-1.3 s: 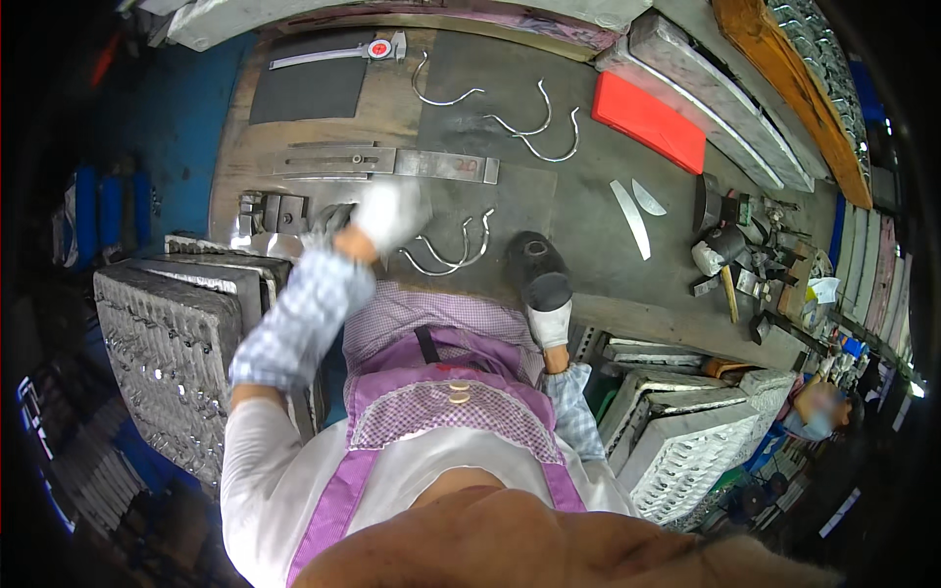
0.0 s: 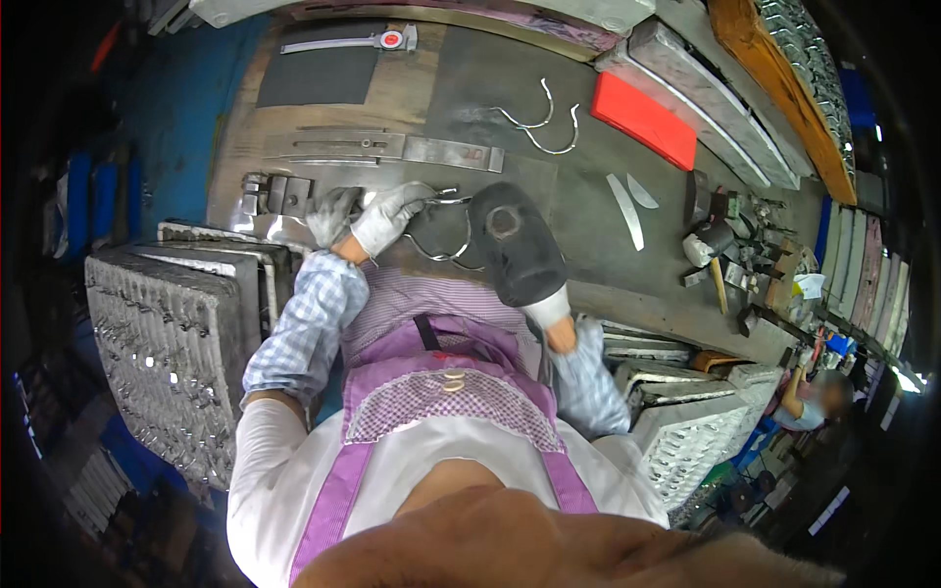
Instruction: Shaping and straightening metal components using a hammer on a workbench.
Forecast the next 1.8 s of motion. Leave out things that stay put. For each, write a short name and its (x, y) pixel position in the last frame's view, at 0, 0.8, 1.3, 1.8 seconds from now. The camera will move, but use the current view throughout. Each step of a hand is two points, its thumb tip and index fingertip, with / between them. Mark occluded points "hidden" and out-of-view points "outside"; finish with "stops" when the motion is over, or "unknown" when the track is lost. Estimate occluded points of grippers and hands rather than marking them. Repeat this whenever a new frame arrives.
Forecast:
black rubber mallet: (518, 247) (551, 240) (540, 247) (539, 252)
curved metal hook: (432, 201) (453, 192) (446, 178) (447, 191)
left hand: (423, 202)/(434, 196) (446, 193)/(449, 187) (424, 185)/(444, 172) (417, 194)/(430, 187)
right hand: (501, 270)/(508, 250) (524, 269)/(531, 265) (512, 271)/(519, 268) (518, 269)/(536, 253)

